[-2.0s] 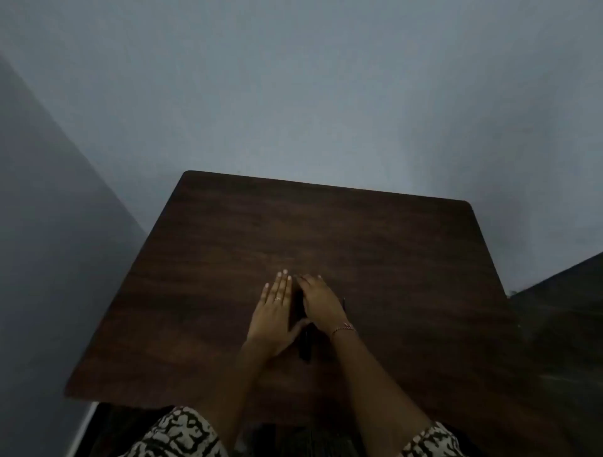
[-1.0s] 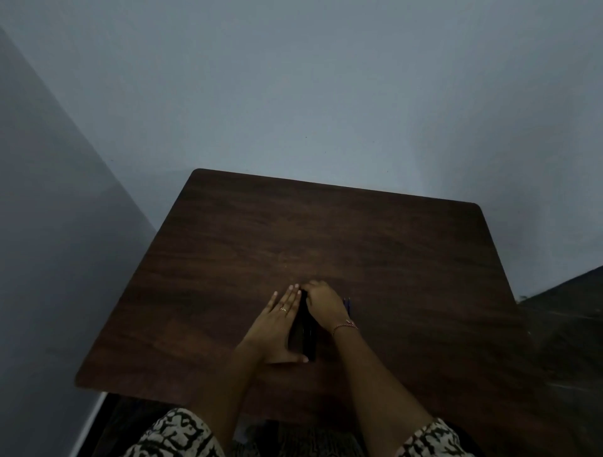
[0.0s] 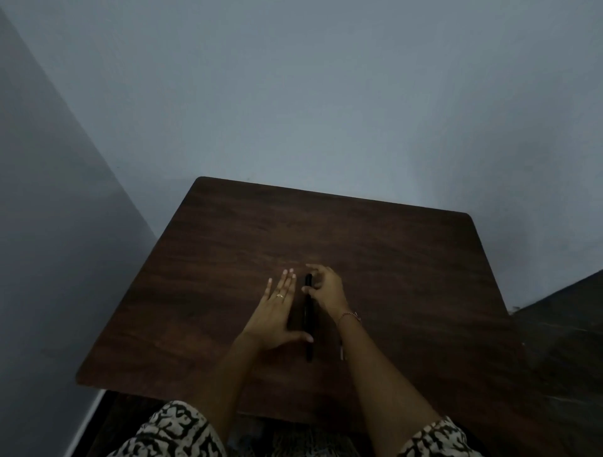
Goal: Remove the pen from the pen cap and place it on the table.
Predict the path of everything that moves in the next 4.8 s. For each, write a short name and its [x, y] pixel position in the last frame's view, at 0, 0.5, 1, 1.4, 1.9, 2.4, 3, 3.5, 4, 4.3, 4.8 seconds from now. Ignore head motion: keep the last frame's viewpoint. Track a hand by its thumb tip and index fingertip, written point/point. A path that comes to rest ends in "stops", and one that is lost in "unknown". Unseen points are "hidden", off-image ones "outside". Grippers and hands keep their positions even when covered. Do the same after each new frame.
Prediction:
black pen barrel: [308, 307] [317, 305] [319, 306] [315, 294] [333, 305] [323, 300] [315, 297] [314, 298] [317, 300] [315, 306] [326, 301]
black pen cap: [309, 281] [324, 277] [305, 263] [297, 257] [285, 293] hidden hidden hidden hidden hidden hidden
blue-tipped pen grip section: hidden hidden hidden hidden [321, 289] [316, 282] [311, 274] [314, 277] [319, 277] [315, 282] [320, 273]
left hand: [316, 336]/[294, 272] [326, 278]/[321, 282] [305, 261]/[313, 269] [300, 255]/[300, 261] [289, 285]/[278, 291] [288, 281]/[274, 280] [311, 274]/[311, 275] [311, 279]/[322, 278] [314, 279]/[322, 277] [323, 283]/[321, 280] [324, 278]/[319, 271]
right hand: [304, 290]/[307, 266] [318, 290]/[329, 275] [313, 288]/[306, 299] [304, 287]/[298, 289] [330, 303]/[330, 302] [320, 297]/[319, 296] [313, 295]/[309, 296] [309, 299]/[311, 297] [306, 297]/[307, 297] [305, 304]/[306, 308] [311, 297]/[314, 301]

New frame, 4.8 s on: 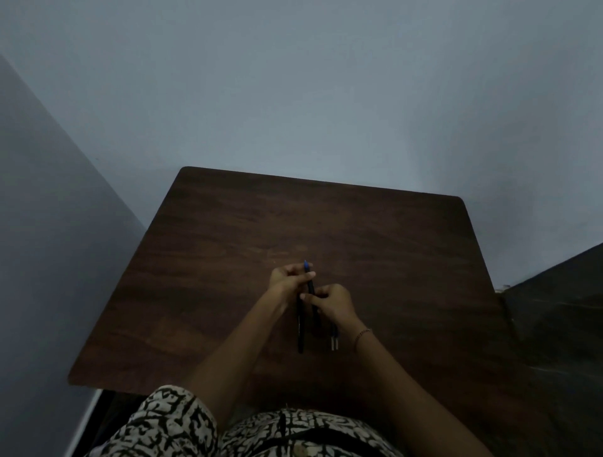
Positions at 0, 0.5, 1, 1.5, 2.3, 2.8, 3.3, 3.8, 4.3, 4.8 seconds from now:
black pen barrel: [314, 300] [311, 303] [314, 308] [312, 315] [311, 316] [310, 314] [308, 304] [305, 316] stops
blue-tipped pen grip section: [308, 270] [311, 274] [314, 275] [305, 271] [250, 310] stops
blue ink cartridge: hidden hidden hidden [308, 290] [310, 286] [308, 284] [305, 277] [291, 274] [264, 276] [235, 291]
left hand: [313, 275]/[309, 267] [305, 275]/[313, 276] [316, 278]/[311, 276] [305, 269]/[299, 270] [256, 307]/[247, 310] [252, 285]/[239, 293] [308, 271]/[300, 281] [290, 266]/[287, 272] [259, 259]/[256, 265] [232, 292]/[224, 291]
right hand: [300, 294]/[304, 298] [300, 300]/[303, 302] [311, 290]/[308, 299] [307, 299]/[305, 296] [305, 303]/[308, 296] [304, 301]/[304, 298] [302, 291]/[301, 288] [296, 302]/[297, 300] [293, 307]/[298, 307] [294, 302]/[299, 300]

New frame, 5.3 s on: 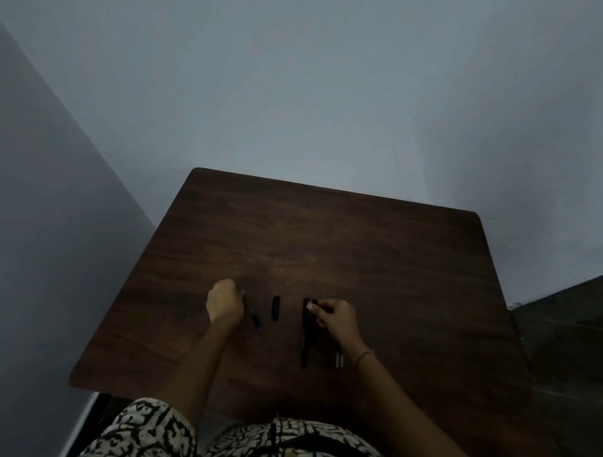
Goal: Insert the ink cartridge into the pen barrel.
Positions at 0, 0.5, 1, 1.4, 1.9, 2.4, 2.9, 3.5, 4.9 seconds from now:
black pen barrel: [314, 319] [328, 310] [326, 314] [316, 315] [313, 316] [312, 318] [315, 325] [313, 325] [299, 313]
blue ink cartridge: [242, 296] [233, 322] stops
blue ink cartridge: [342, 357] [342, 357] [342, 357] [342, 357] [352, 340] [357, 341] [341, 296] [336, 298] [304, 298]
left hand: [241, 290]/[232, 292] [334, 296]/[328, 288] [328, 319]/[322, 309] [319, 316]/[310, 307] [316, 317]/[309, 308] [316, 320]/[308, 311] [316, 330]/[313, 319] [314, 330]/[311, 318] [300, 319]/[297, 309]
right hand: [309, 305]/[311, 302] [331, 294]/[335, 289] [339, 304]/[344, 297] [344, 323]/[351, 316] [349, 317]/[353, 312] [346, 316]/[357, 318] [346, 273]/[348, 274] [342, 284]/[343, 278] [310, 280]/[310, 283]

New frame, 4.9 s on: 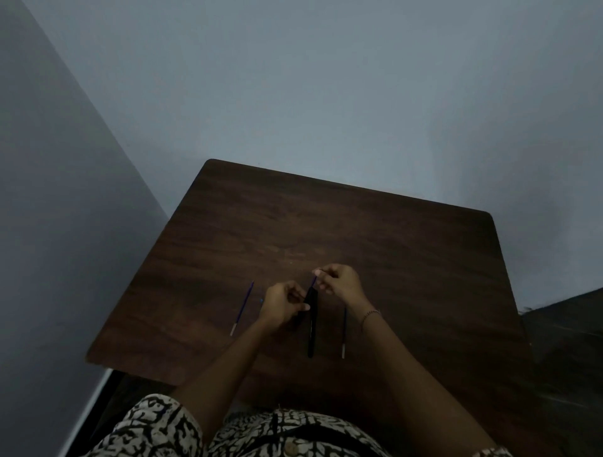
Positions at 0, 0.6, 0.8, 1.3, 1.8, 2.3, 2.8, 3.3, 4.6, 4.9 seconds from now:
black pen barrel: [305, 303] [264, 290] [258, 289] [258, 292] [285, 294] [319, 298] [320, 297] [319, 297] [317, 290] [320, 293]
blue-tipped pen grip section: hidden hidden hidden hidden [304, 292] [342, 255] [342, 253] [335, 260] [330, 263] [332, 265]
blue ink cartridge: [313, 283] [263, 267] [253, 264] [255, 266] [287, 269] [330, 274] [332, 272] [330, 274] hidden hidden
left hand: [306, 309]/[303, 299] [269, 293]/[259, 288] [260, 291]/[251, 285] [262, 292]/[252, 288] [289, 296]/[280, 290] [321, 304]/[319, 292] [322, 302]/[321, 290] [321, 303]/[320, 291] [319, 292]/[319, 282] [322, 296]/[320, 285]
right hand: [317, 271]/[317, 274] [279, 287]/[278, 285] [267, 304]/[264, 296] [266, 312]/[262, 298] [302, 285]/[308, 273] [342, 256]/[348, 245] [343, 254]/[347, 242] [336, 263]/[338, 249] [333, 269]/[331, 253] [337, 264]/[332, 254]

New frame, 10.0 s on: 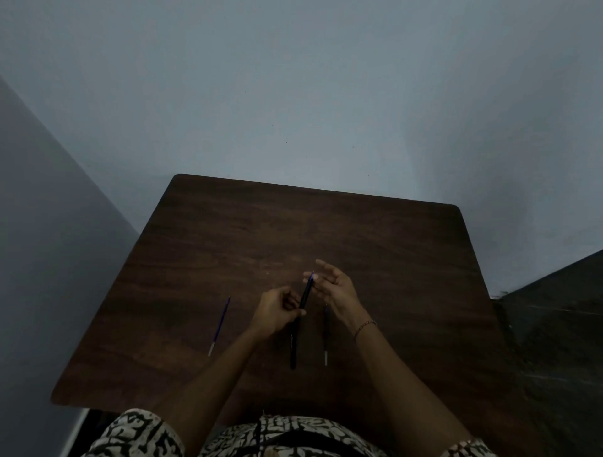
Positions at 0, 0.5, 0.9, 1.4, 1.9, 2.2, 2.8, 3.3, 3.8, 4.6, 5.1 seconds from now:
black pen barrel: [301, 308] [295, 309] [257, 313] [246, 317] [249, 316] [259, 312] [296, 312] [309, 312] [308, 309] [306, 305] [311, 308]
black pen cap: hidden hidden hidden [262, 311] [264, 310] [273, 298] [321, 275] [333, 267] [324, 273] [315, 278] [318, 282]
blue-tipped pen grip section: [310, 284] [300, 286] [259, 287] [246, 289] [250, 289] [260, 286] [303, 286] [320, 287] hidden hidden hidden
left hand: [303, 314]/[300, 302] [296, 316]/[290, 305] [261, 318]/[254, 309] [250, 324]/[241, 315] [253, 323]/[244, 315] [262, 320]/[254, 311] [299, 319]/[293, 307] [310, 320]/[306, 308] [309, 317]/[304, 306] [305, 313]/[301, 304] [310, 315]/[307, 305]
right hand: [314, 278]/[314, 263] [302, 277]/[308, 269] [275, 286]/[269, 282] [260, 307]/[257, 301] [259, 312]/[260, 303] [270, 303]/[270, 288] [321, 278]/[324, 265] [333, 275]/[338, 258] [325, 278]/[326, 263] [298, 322]/[318, 264] [300, 337]/[309, 269]

